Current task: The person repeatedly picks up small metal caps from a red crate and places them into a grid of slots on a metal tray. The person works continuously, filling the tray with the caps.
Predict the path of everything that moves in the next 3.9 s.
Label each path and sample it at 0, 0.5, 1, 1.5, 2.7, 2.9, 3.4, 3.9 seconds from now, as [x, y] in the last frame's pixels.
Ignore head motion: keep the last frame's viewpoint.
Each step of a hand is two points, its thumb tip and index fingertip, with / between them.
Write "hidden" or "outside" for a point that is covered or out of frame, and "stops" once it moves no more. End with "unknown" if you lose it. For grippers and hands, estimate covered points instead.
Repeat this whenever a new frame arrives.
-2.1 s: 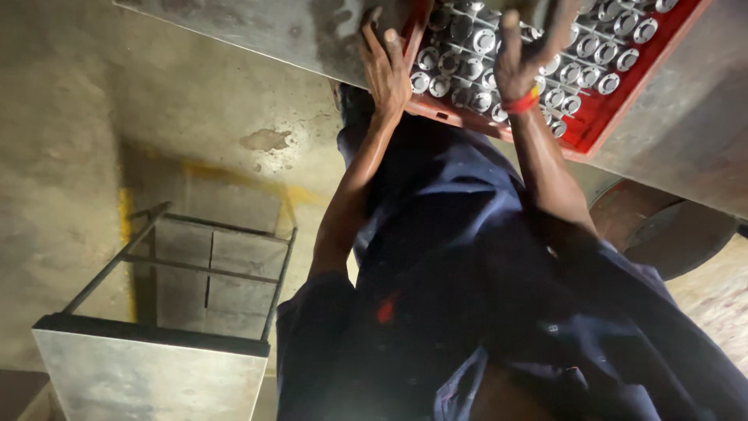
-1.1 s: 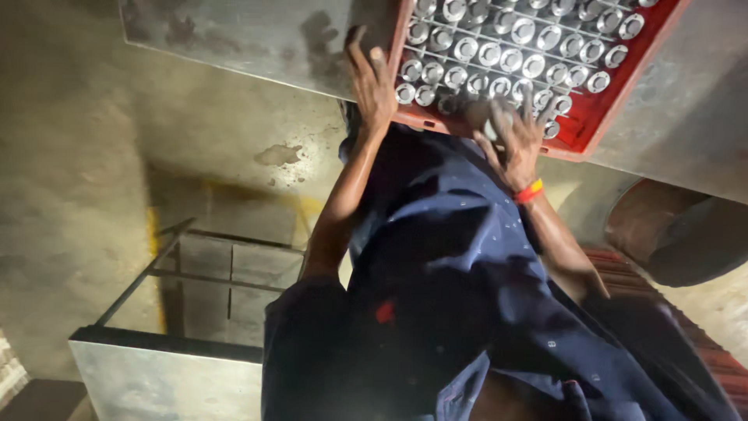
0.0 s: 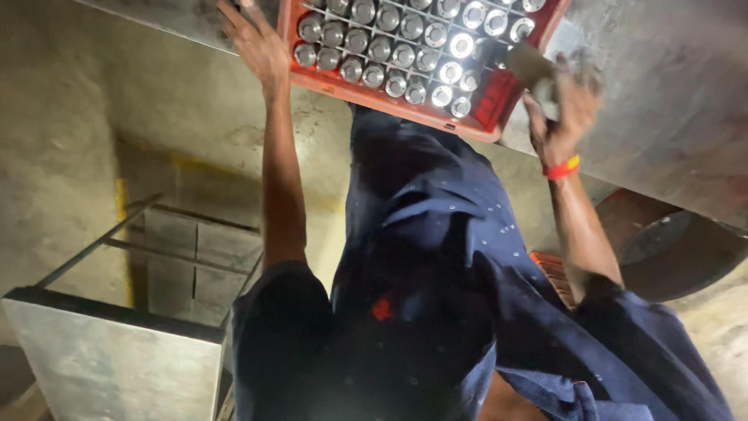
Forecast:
pale-handled scrub brush: [538, 77] [578, 17] [522, 32] [579, 15] [406, 79] [406, 47] outside outside
left hand: outside outside outside outside [309, 16]/[305, 1] stops
right hand: [516, 89]/[543, 56] [569, 22]/outside [522, 50]/[552, 8] outside [408, 100]/[423, 67] [409, 69]/[423, 33] outside outside

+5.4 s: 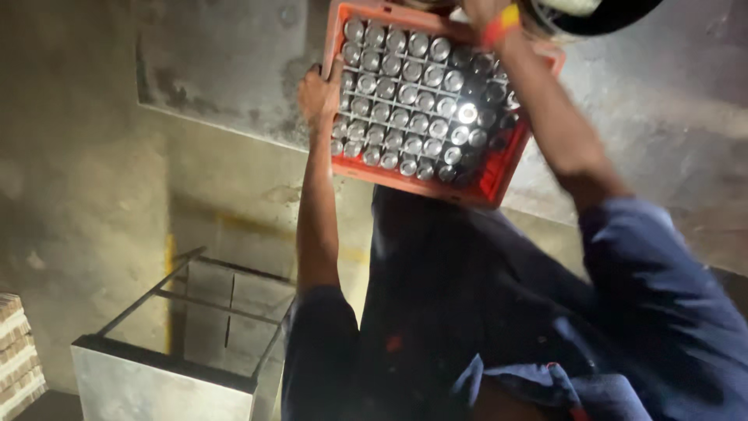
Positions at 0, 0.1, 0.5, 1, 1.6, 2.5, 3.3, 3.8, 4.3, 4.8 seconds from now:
red crate of shiny metal caps: [427, 105] [429, 101] [414, 103] [400, 106] [465, 176] [747, 216] outside outside outside hidden
left hand: [342, 51]/[327, 67] [339, 52]/[324, 68] [321, 59]/[307, 69] [294, 65]/[299, 68] [361, 147]/[362, 143] [720, 164]/[682, 157] [716, 199]/[682, 163] [458, 188]/[448, 180] [388, 265]/[379, 259] [325, 248]/[329, 244]

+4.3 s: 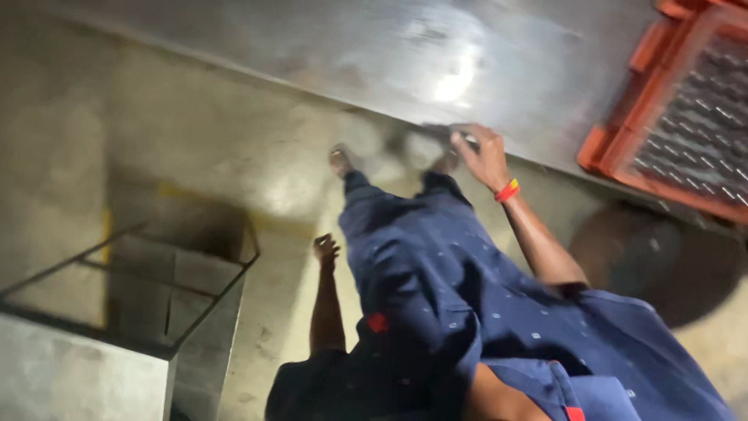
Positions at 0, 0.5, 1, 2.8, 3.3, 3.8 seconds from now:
left hand: [328, 223]/[321, 219] [259, 202]/[267, 202] [191, 141]/[201, 138] unknown
right hand: [456, 137]/[456, 126] [299, 166]/[291, 149] [261, 105]/[254, 88] unknown

